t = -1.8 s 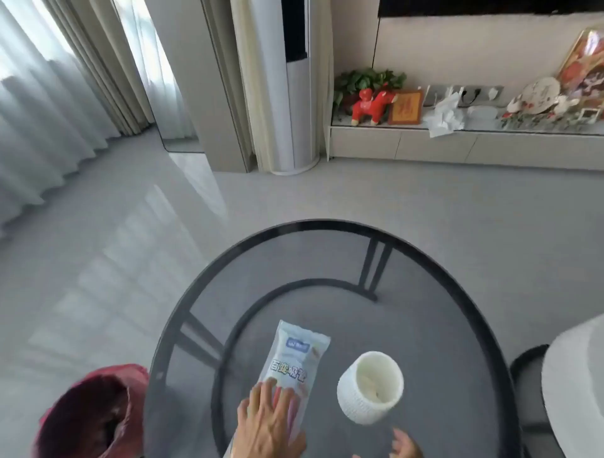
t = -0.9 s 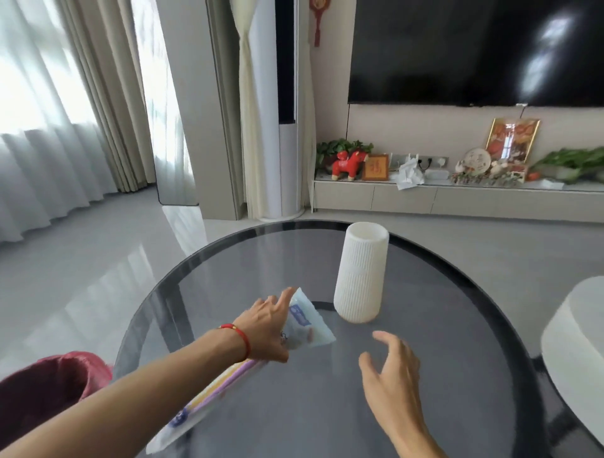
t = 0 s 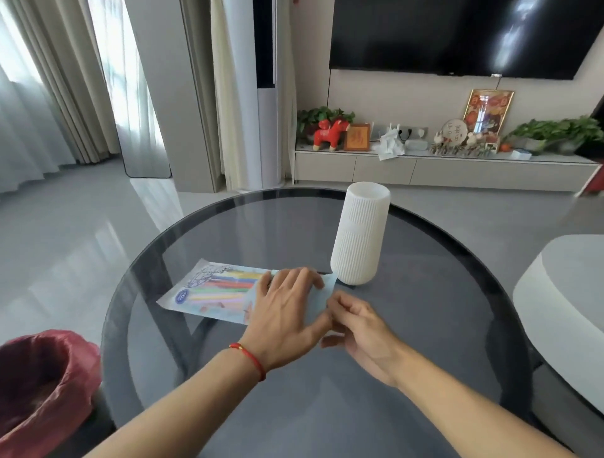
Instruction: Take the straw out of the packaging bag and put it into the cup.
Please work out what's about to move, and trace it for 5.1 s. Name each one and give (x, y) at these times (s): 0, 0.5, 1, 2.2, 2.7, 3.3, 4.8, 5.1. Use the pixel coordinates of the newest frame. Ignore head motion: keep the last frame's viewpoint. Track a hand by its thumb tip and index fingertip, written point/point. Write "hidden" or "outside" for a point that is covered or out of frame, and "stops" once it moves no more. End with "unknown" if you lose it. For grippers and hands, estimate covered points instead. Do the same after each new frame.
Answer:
light blue plastic straw bag: (247, 294) (238, 306) (232, 312) (229, 311) (218, 314) (209, 316) (207, 328) (205, 329)
bunch of yellow, blue and red straws: hidden hidden hidden hidden (321, 309) (321, 306) (411, 256) (411, 261)
left hand: (330, 310)/(319, 290) (316, 314)/(304, 328) (297, 309)/(301, 310) (288, 336)/(286, 287) (280, 334)/(281, 294) (273, 324)/(276, 300) (277, 338)/(285, 310) (280, 337)/(287, 309)
right hand: (324, 299)/(325, 316) (316, 314)/(316, 333) (310, 322)/(324, 310) (310, 317)/(307, 305) (335, 306)/(333, 302) (348, 286)/(341, 288) (397, 243)/(407, 263) (402, 250)/(406, 273)

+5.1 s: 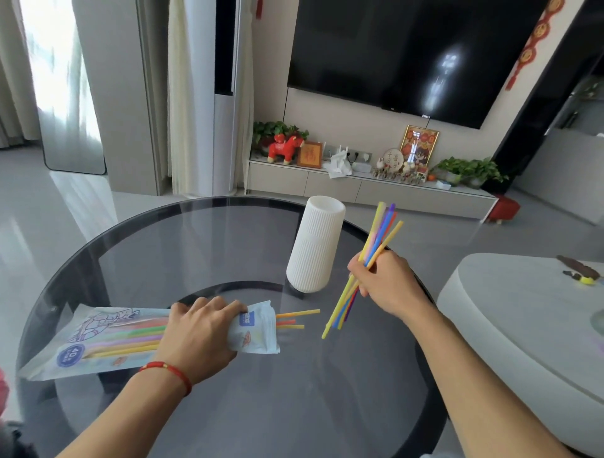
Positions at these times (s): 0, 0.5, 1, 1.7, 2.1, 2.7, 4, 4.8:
light blue plastic straw bag: (156, 336) (153, 337) (153, 335) (153, 336) (155, 335) (169, 324) (162, 326) (144, 336)
bunch of yellow, blue and red straws: (362, 267) (401, 189) (396, 186) (355, 165) (325, 201) stops
left hand: (237, 342)/(245, 314) (236, 342)/(243, 312) (242, 339)/(246, 304) (244, 341)/(247, 304) (246, 342)/(250, 304) (244, 345)/(252, 308) (224, 349)/(242, 298) (263, 318)/(258, 313)
right hand: (355, 258)/(357, 278) (399, 186)/(399, 186) (396, 187)/(396, 188) (345, 169)/(345, 185) (356, 163)/(364, 156) (289, 306)/(279, 320) (297, 303)/(298, 304) (329, 286)/(321, 290)

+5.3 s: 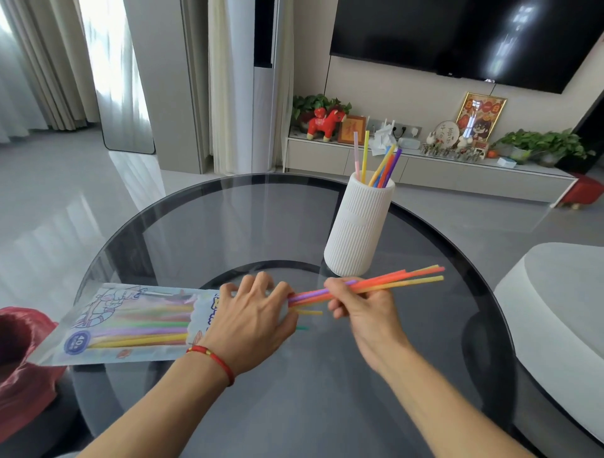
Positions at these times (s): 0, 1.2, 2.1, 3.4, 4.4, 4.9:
bunch of orange, purple and yellow straws: (351, 286) (423, 264) (378, 218) (386, 280) (434, 124) (384, 181)
left hand: (296, 311)/(286, 299) (308, 322)/(296, 291) (378, 274)/(378, 287) (348, 336)/(364, 331) (317, 290)/(327, 267) (303, 323)/(289, 271)
right hand: (328, 284)/(328, 289) (407, 254)/(394, 264) (352, 237)/(366, 250) (358, 293)/(364, 313) (406, 137)/(400, 153) (413, 107)/(421, 120)

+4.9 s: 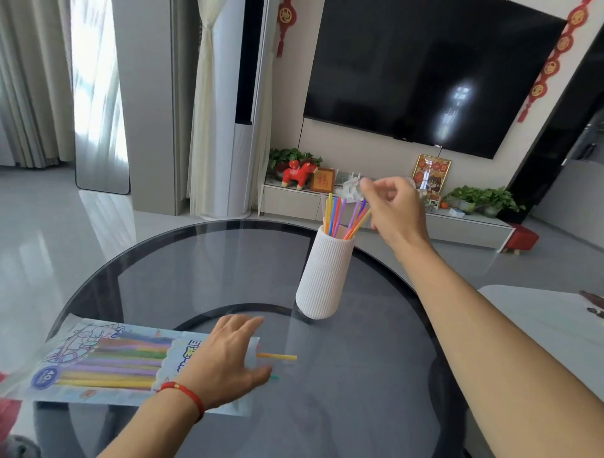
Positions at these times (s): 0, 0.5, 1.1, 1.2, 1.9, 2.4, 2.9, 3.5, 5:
light blue plastic straw bag: (135, 365) (139, 362) (157, 354) (158, 352) (149, 352) (134, 356) (122, 368) (128, 369) (146, 362)
bunch of green, pink and purple straws: hidden hidden (275, 363) (276, 356) (280, 339) (299, 330) (352, 327) (368, 286) (359, 199)
left hand: (275, 363)/(264, 313) (242, 396)/(253, 327) (224, 385)/(262, 315) (223, 384)/(259, 313) (269, 379)/(268, 316) (257, 344)/(245, 341) (254, 367)/(248, 349) (266, 367)/(254, 363) (280, 358)/(279, 344)
right hand: (365, 179)/(372, 188) (311, 331)/(307, 350) (284, 351)/(278, 358) (288, 341)/(282, 349) (322, 332)/(319, 331) (378, 302)/(326, 317) (333, 318)/(325, 328) (347, 291)/(350, 304) (341, 188)/(352, 207)

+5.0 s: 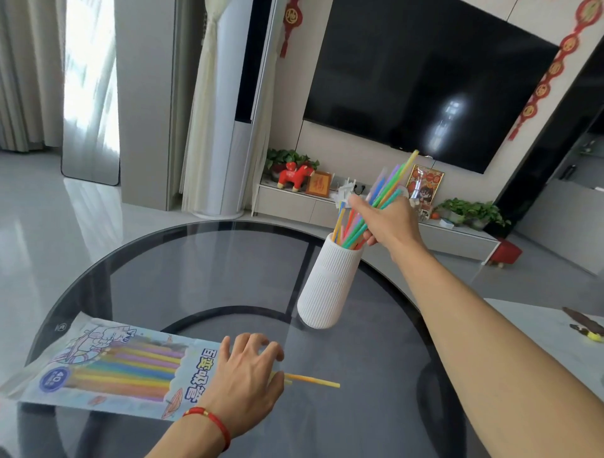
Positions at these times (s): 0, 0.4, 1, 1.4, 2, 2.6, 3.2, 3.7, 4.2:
light blue plastic straw bag: (143, 371) (145, 372) (146, 372) (150, 372) (169, 357) (165, 342) (161, 367) (150, 372) (139, 373)
bunch of green, pink and purple straws: (369, 210) (349, 240) stops
bunch of yellow and purple straws: hidden hidden hidden (277, 367) (282, 359) (280, 369) (277, 355) (313, 355) (395, 306)
left hand: (285, 370)/(282, 355) (284, 367)/(282, 352) (264, 438)/(268, 338) (254, 416)/(260, 333) (246, 403)/(270, 330) (228, 394)/(277, 333) (288, 368)/(277, 346) (277, 369)/(266, 361) (271, 379)/(260, 376)
right hand: (354, 198)/(363, 217) (359, 203)/(361, 182) (406, 210)/(383, 211) (329, 354)/(324, 372) (307, 347)/(300, 372) (290, 360)/(284, 362) (308, 345)/(306, 348) (322, 333)/(304, 335) (374, 295)/(367, 310)

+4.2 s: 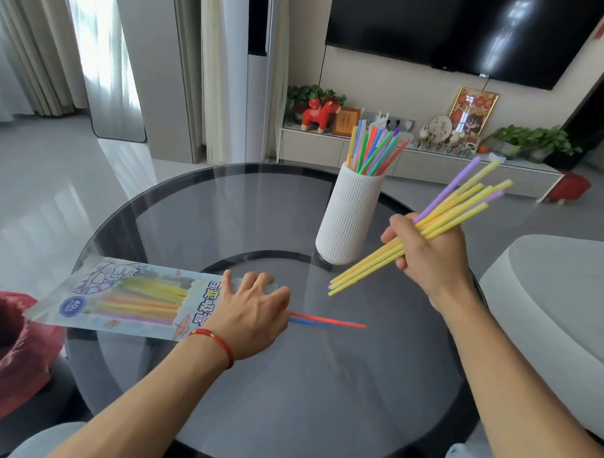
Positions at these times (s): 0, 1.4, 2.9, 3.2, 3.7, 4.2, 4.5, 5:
light blue plastic straw bag: (160, 301) (166, 298) (168, 295) (169, 298) (181, 273) (173, 268) (178, 283) (171, 296)
bunch of yellow and purple straws: (418, 232) (431, 119) (375, 167) stops
bunch of blue, red and orange straws: (297, 318) (305, 317) (293, 313) (290, 310) (303, 310) (296, 314) (291, 291) (293, 294)
left hand: (287, 309)/(278, 307) (299, 295)/(299, 281) (272, 363)/(282, 270) (281, 335)/(283, 273) (276, 334)/(295, 267) (257, 333)/(292, 269) (265, 329)/(286, 261) (295, 309)/(284, 288)
right hand: (393, 222)/(385, 239) (404, 131)/(396, 145) (402, 176)/(389, 195) (354, 290)/(354, 284) (309, 283)/(301, 318) (301, 302)/(296, 306) (326, 289)/(327, 286) (330, 286)/(334, 285)

